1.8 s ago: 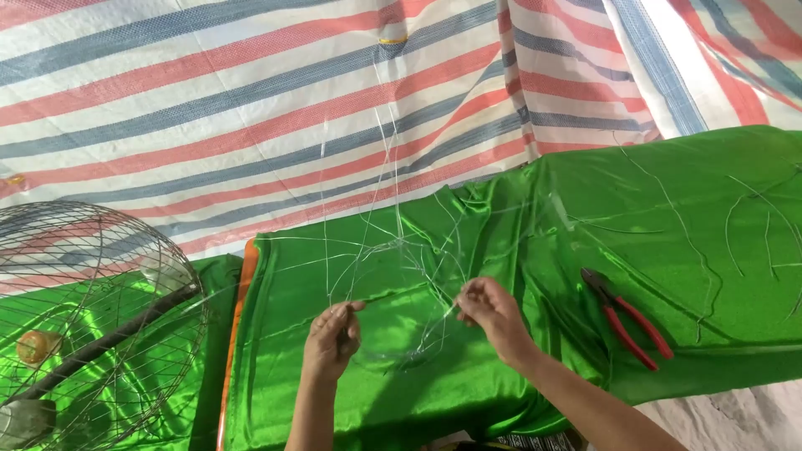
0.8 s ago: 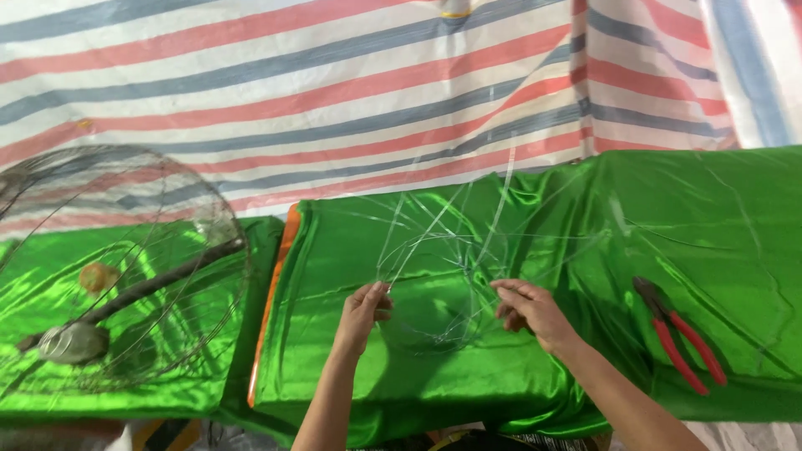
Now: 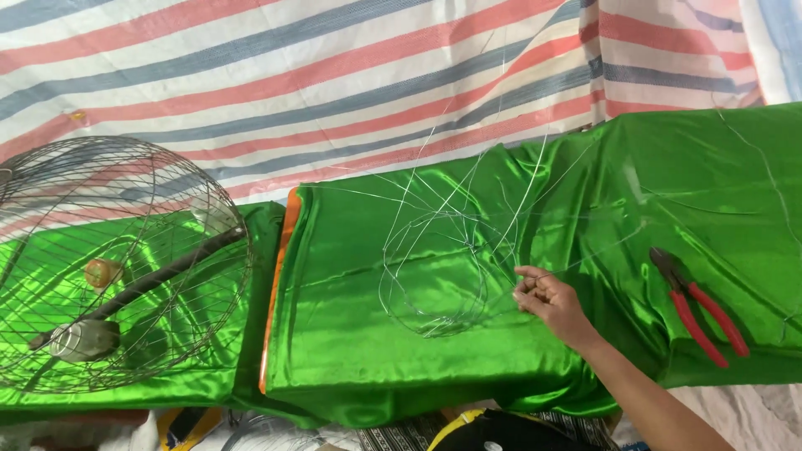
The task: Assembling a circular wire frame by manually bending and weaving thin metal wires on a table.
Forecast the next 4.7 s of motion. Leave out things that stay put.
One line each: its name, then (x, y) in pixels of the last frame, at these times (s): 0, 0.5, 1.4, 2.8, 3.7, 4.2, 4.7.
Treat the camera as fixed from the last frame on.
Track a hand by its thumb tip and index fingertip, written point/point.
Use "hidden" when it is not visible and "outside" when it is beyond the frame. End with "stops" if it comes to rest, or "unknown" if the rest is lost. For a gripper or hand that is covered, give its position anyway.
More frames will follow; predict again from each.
right hand: (516, 296)/(515, 268) (518, 296)/(516, 271) (514, 285)/(518, 258) (467, 301)/(464, 295) (460, 306)/(468, 297) (485, 297)/(474, 294) (482, 295)/(476, 296)

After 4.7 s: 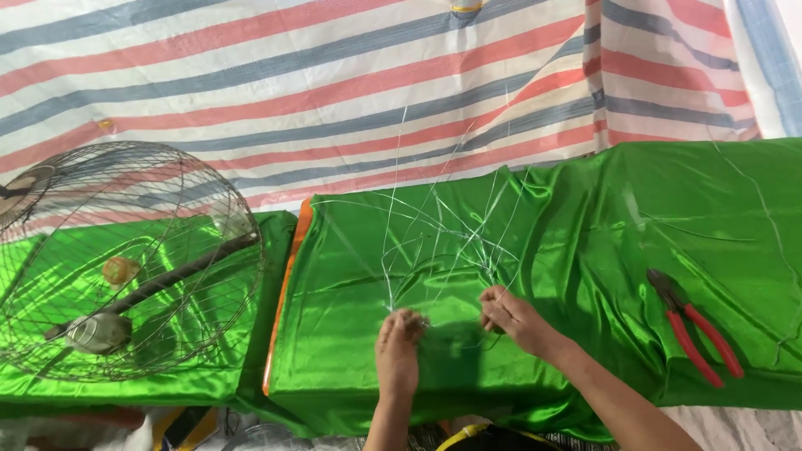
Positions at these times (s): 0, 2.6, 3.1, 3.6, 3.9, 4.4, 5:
circular thin wire frame: (445, 269) (456, 277) (454, 279) (458, 278) (458, 279) (458, 258) (463, 255)
right hand: (486, 308)/(479, 309) (502, 310)/(489, 307) (502, 309)/(487, 307) (503, 312)/(488, 311) (495, 317)/(487, 306) (493, 279)/(474, 266) (494, 281)/(486, 290)

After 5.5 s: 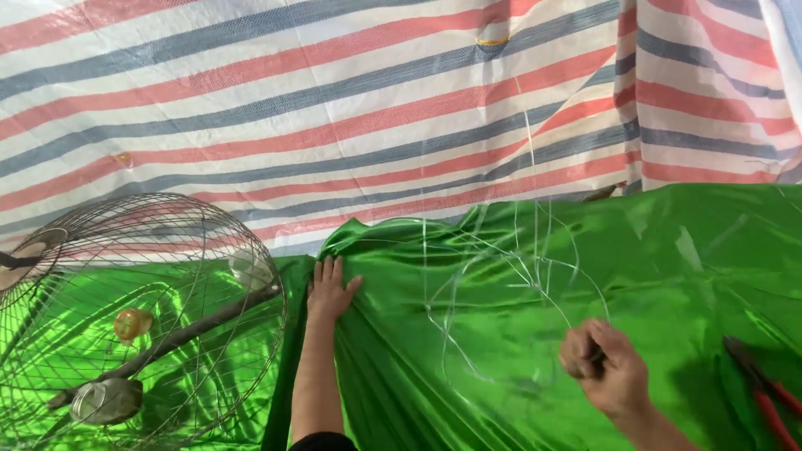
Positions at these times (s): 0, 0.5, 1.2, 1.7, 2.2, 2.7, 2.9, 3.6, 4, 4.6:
circular thin wire frame: (511, 298) (550, 303) (520, 322) (505, 324) (494, 323) (496, 326) (492, 322) (488, 329) (482, 328) (484, 335)
green satin cloth: (627, 326) (621, 326) (623, 328) (644, 348) (649, 351) stops
left hand: (361, 276)/(338, 257) (360, 245)/(337, 238) (385, 293)/(381, 291) (416, 409)/(395, 364) (352, 406)/(327, 377) (461, 398)/(457, 389) (465, 398)/(459, 378) (459, 386)/(463, 389) (443, 389)/(446, 390) (437, 379)/(449, 391)
right hand: (596, 332)/(586, 358) (658, 337)/(643, 369) (606, 342)/(594, 371) (552, 372)/(539, 377) (528, 382)/(526, 386) (534, 380)/(535, 386) (530, 382)/(536, 382) (528, 393)/(515, 362) (507, 383)/(534, 396) (524, 386)/(523, 390)

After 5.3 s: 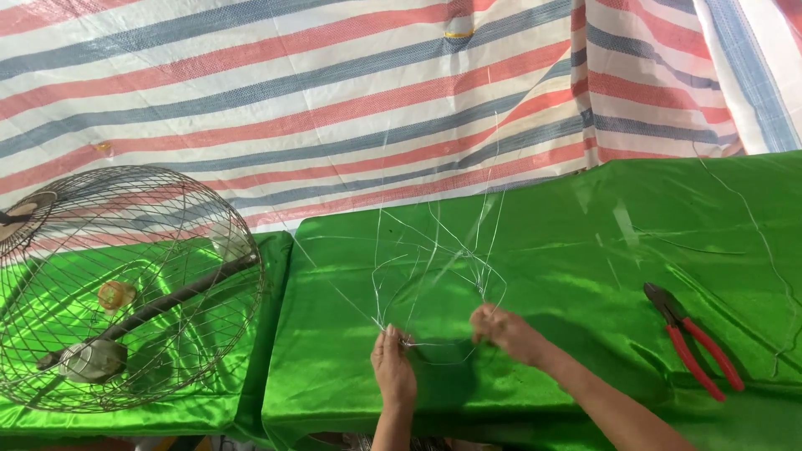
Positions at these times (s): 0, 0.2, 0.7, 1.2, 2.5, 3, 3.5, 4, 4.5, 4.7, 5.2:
circular thin wire frame: (436, 294) (435, 291) (428, 290) (430, 293) (440, 298) (443, 296) (448, 296) stops
left hand: (390, 332)/(405, 337) (392, 333)/(409, 340) (386, 334)/(399, 341) (387, 334)/(399, 344) (379, 337)/(390, 349) (389, 336)/(405, 347) (392, 328)/(404, 346) (395, 327)/(407, 343) (399, 330)/(405, 334) stops
right hand: (475, 319)/(472, 327) (490, 307)/(482, 308) (481, 314)/(482, 305) (487, 303)/(489, 303) (507, 299)/(497, 281) (522, 291)/(499, 279) (522, 289)/(503, 278) (490, 328)/(464, 312) (447, 355)/(438, 325) (444, 342)/(437, 317) (447, 348)/(434, 318)

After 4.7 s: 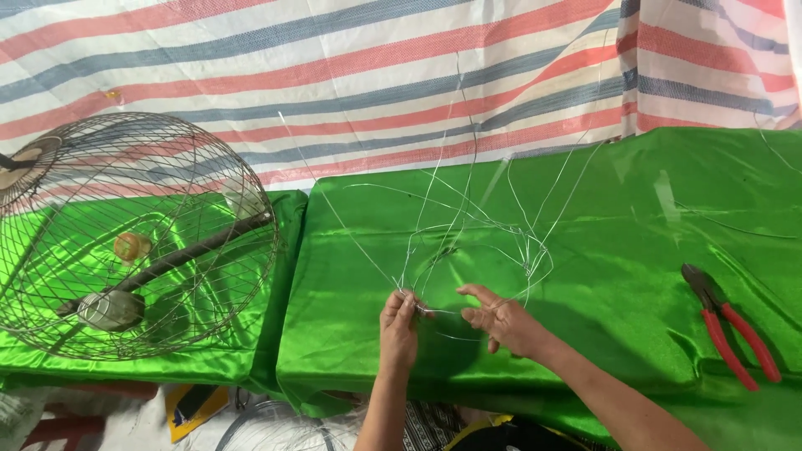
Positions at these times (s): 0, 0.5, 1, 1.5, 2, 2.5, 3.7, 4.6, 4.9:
left hand: (411, 298)/(416, 301) (413, 297)/(419, 302) (412, 299)/(413, 287) (400, 283)/(410, 293) (387, 282)/(398, 284) (379, 279)/(389, 281) (386, 274)/(398, 284) stops
right hand: (463, 315)/(457, 288) (467, 321)/(453, 289) (467, 317)/(453, 288) (468, 317)/(454, 299) (469, 323)/(453, 321) (464, 323)/(475, 344) (543, 258)/(530, 239) (546, 275)/(549, 229) (546, 278)/(547, 230)

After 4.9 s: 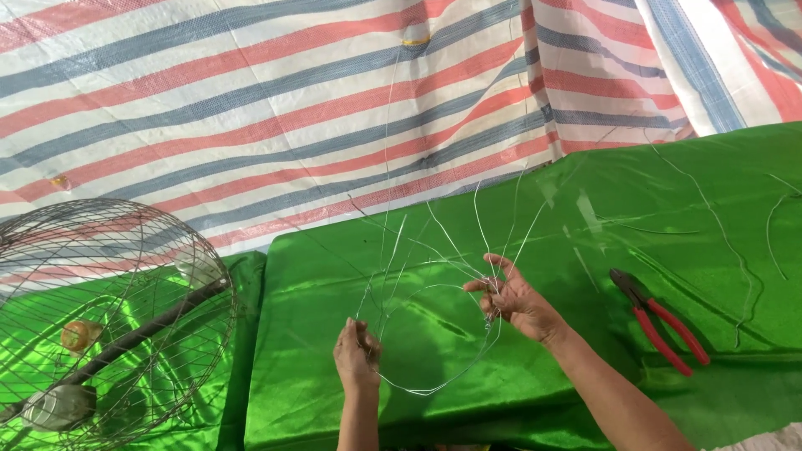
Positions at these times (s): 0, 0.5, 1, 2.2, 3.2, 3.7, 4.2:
left hand: (348, 324)/(363, 326) (414, 399)/(406, 379) (476, 392)/(471, 362) (481, 383)/(508, 364) (509, 365)/(500, 304) (498, 356)/(492, 312) (486, 365)/(481, 331)
right hand: (493, 302)/(488, 257) (497, 299)/(495, 255) (485, 311)/(496, 256) (467, 296)/(475, 266) (480, 286)/(485, 259) (483, 278)/(485, 256) (472, 272)/(478, 253)

